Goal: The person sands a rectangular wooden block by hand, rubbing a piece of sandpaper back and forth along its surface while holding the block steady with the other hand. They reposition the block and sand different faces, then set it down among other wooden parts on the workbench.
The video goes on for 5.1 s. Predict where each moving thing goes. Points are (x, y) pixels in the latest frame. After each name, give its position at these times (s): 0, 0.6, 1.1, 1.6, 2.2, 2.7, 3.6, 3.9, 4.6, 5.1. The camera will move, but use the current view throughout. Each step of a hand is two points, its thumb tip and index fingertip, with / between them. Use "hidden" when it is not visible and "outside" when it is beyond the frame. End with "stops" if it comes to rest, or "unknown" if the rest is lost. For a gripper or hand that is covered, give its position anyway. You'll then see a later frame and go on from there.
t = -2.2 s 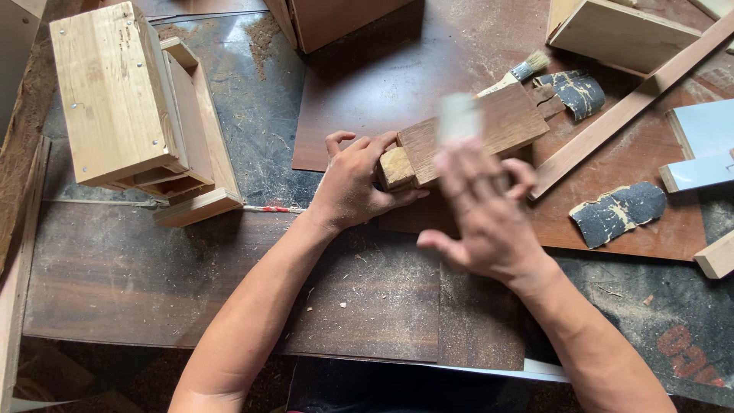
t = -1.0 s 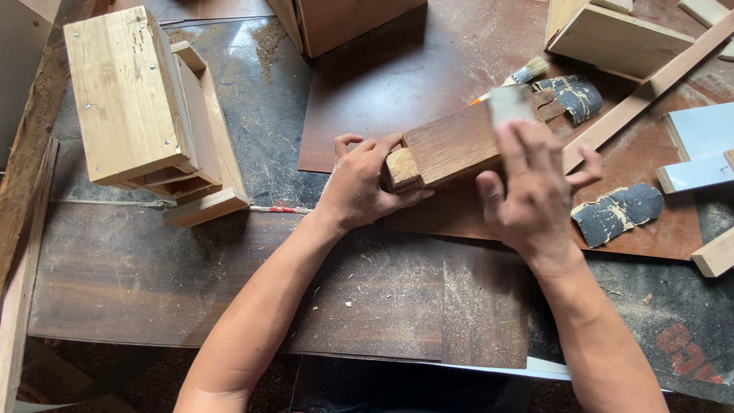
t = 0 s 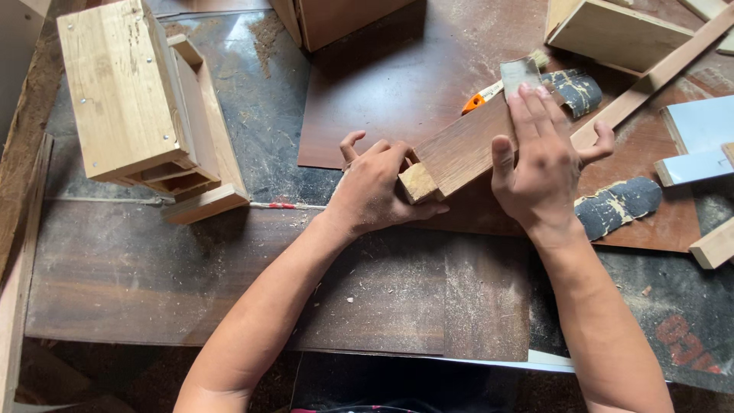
pale-backed piece of sandpaper: (524, 91) (492, 125) (480, 124) (453, 130) (443, 147) (434, 154) (457, 133) (523, 104) (513, 107) (546, 96)
left hand: (441, 217)/(410, 161) (446, 217)/(417, 169) (442, 214)/(425, 163) (435, 203)/(422, 153) (433, 211)/(425, 155) (431, 218)/(422, 162) stops
right hand: (499, 130)/(510, 95) (481, 194)/(475, 125) (467, 198)/(475, 120) (455, 204)/(447, 139) (457, 216)/(437, 165) (449, 218)/(439, 147) (440, 227)/(459, 135) (509, 158)/(534, 83) (468, 181)/(501, 97) (496, 169)/(541, 85)

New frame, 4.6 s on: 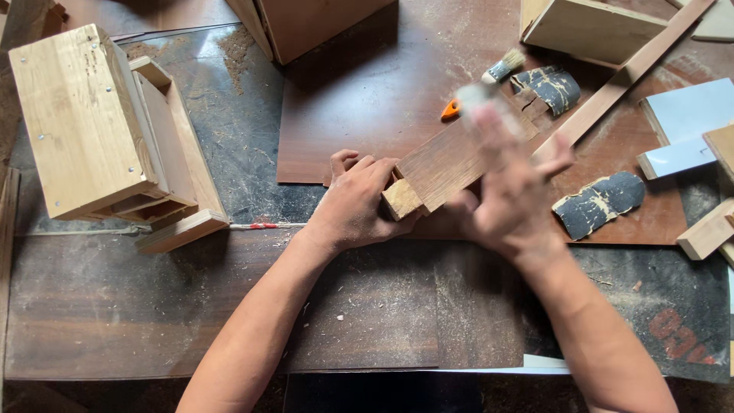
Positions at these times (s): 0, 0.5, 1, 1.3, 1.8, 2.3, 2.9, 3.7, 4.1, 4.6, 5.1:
pale-backed piece of sandpaper: (489, 115) (521, 102) (514, 110) (428, 160) (411, 172) (414, 176) (461, 149) (468, 145) (531, 129) (536, 131) (525, 137)
left hand: (416, 222)/(399, 168) (413, 225)/(399, 173) (411, 228)/(396, 174) (414, 229)/(395, 181) (406, 228)/(393, 173) (408, 228)/(394, 173) (406, 230)/(395, 178) (408, 230)/(395, 175) (411, 231)/(396, 182) stops
right hand: (449, 192)/(476, 105) (476, 179)/(516, 90) (479, 179)/(510, 94) (433, 240)/(437, 156) (415, 263)/(422, 170) (417, 265)/(427, 176) (450, 215)/(453, 145) (436, 237)/(454, 158) (470, 186)/(525, 115) (482, 188)/(527, 128) (469, 191)/(513, 132)

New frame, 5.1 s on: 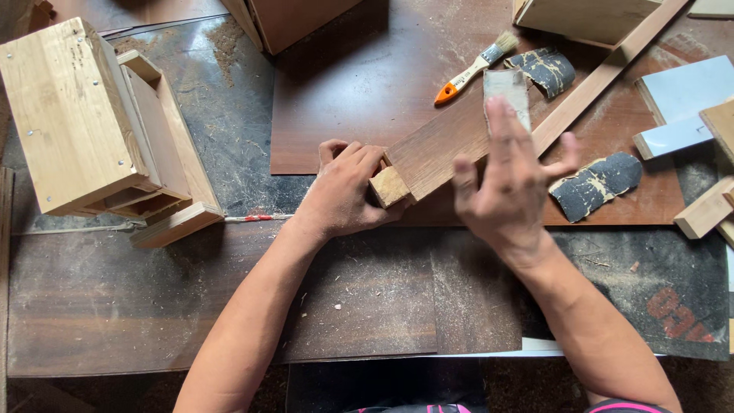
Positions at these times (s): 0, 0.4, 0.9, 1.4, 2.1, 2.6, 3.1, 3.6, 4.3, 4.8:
pale-backed piece of sandpaper: (507, 103) (512, 105) (510, 104) (517, 105) (421, 160) (421, 161) (422, 159) (423, 156) (433, 141) (465, 128)
right hand: (453, 161)/(495, 99) (459, 156)/(491, 97) (472, 153)/(507, 87) (469, 154)/(507, 90) (450, 219)/(437, 146) (448, 225)/(432, 157) (439, 227)/(426, 162) (434, 229)/(418, 167) (438, 213)/(438, 154) (462, 175)/(471, 137)

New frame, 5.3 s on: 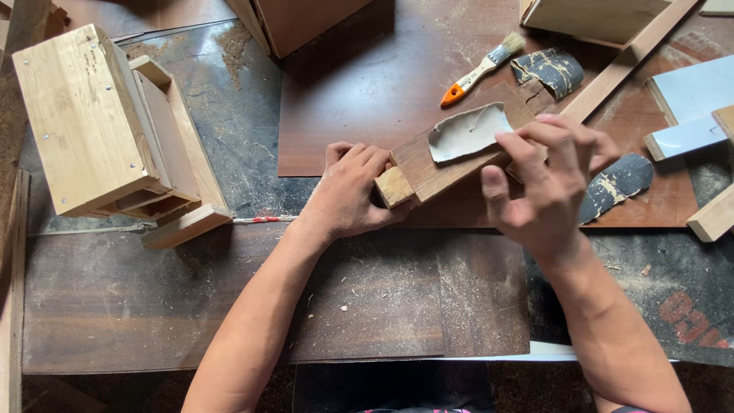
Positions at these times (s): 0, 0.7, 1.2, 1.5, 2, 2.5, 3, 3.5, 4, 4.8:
brown rectangular wooden block: (463, 142) (465, 141) (463, 143) (465, 143) (468, 143) (471, 149) (472, 158) stops
pale-backed piece of sandpaper: (469, 133) (473, 129) (474, 126) (444, 154) (513, 112) (530, 113) (447, 170) (467, 165) (542, 132) (471, 168)
left hand: (412, 212)/(392, 164) (412, 209)/(394, 162) (410, 212)/(391, 166) (409, 212)/(395, 163) (416, 216)/(395, 167) (417, 218)/(401, 171) (418, 223)/(402, 183) (421, 227)/(411, 179) stops
right hand: (482, 170)/(500, 138) (444, 205)/(459, 145) (452, 201)/(448, 151) (454, 211)/(442, 157) (481, 168)/(486, 123) (478, 179)/(484, 135) (459, 233)/(444, 179) (471, 222)/(461, 172) (504, 179)/(505, 137) (473, 229)/(461, 172)

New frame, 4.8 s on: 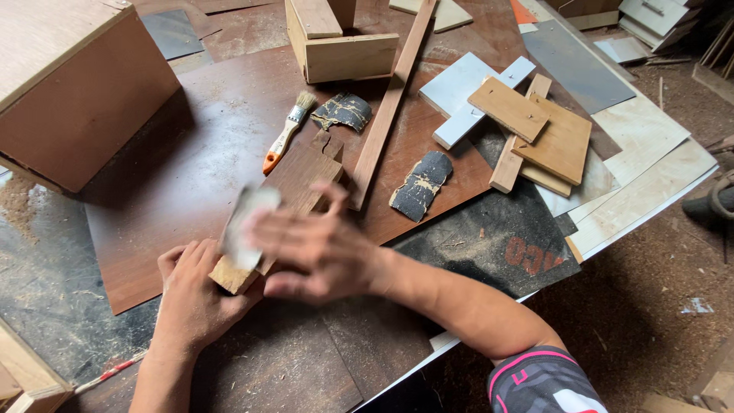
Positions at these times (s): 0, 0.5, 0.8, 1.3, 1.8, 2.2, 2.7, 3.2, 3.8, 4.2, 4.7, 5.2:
pale-backed piece of sandpaper: (251, 226) (270, 192) (243, 231) (242, 235) (240, 227) (235, 236) (259, 215) (306, 164) (289, 200) (311, 164) (309, 166) (296, 173)
left hand: (263, 287)/(233, 249) (263, 285)/(230, 244) (264, 286)/(232, 251) (268, 286)/(236, 246) (262, 288)/(231, 248) (263, 288)/(231, 252) (262, 289)/(227, 252) (259, 294)/(223, 259) (261, 297)/(228, 261) (261, 294)/(227, 264) (260, 291)/(226, 265) (258, 290)/(226, 258)
right hand: (270, 280)/(254, 230) (276, 248)/(264, 205) (263, 309)/(244, 243) (262, 313)/(237, 253) (260, 294)/(245, 235) (263, 306)/(235, 249) (273, 265)/(258, 224) (280, 223)/(283, 193) (271, 283)/(272, 219) (288, 222)/(293, 185) (290, 220)/(291, 189) (273, 251)/(272, 207)

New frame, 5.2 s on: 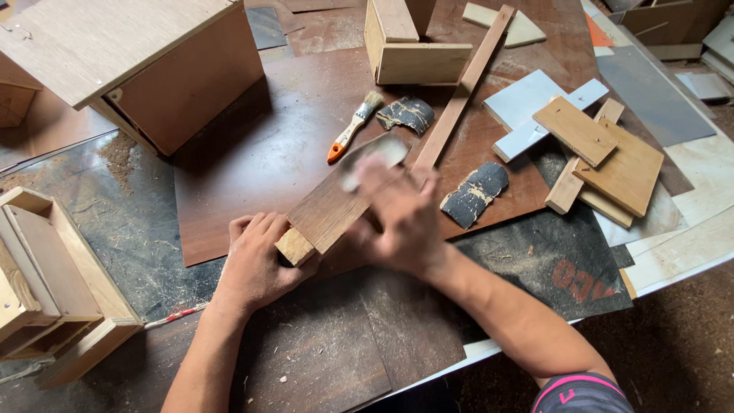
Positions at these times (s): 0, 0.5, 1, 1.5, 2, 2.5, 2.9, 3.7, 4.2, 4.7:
brown rectangular wooden block: (343, 196) (346, 198) (350, 193) (349, 194) (350, 193) (345, 188) (340, 185) (336, 182) stops
pale-backed piece of sandpaper: (373, 162) (365, 176) (337, 206) (327, 216) (324, 213) (348, 168) (351, 158) (349, 153) (353, 152) (332, 185)
left hand: (317, 264)/(293, 231) (320, 265)/(296, 234) (322, 264)/(299, 232) (319, 262)/(296, 232) (321, 262)/(299, 228) (317, 254)/(293, 221) (312, 256)/(288, 218) (311, 253)/(284, 215) (307, 257)/(280, 202) (306, 255)/(280, 197)
right hand: (345, 226)/(344, 190) (336, 252)/(345, 198) (336, 273)/(330, 228) (338, 279)/(332, 224) (343, 277)/(322, 230) (343, 217)/(338, 191) (338, 205)/(335, 183) (343, 189)/(343, 179) (333, 189)/(340, 168) (322, 236)/(323, 192)

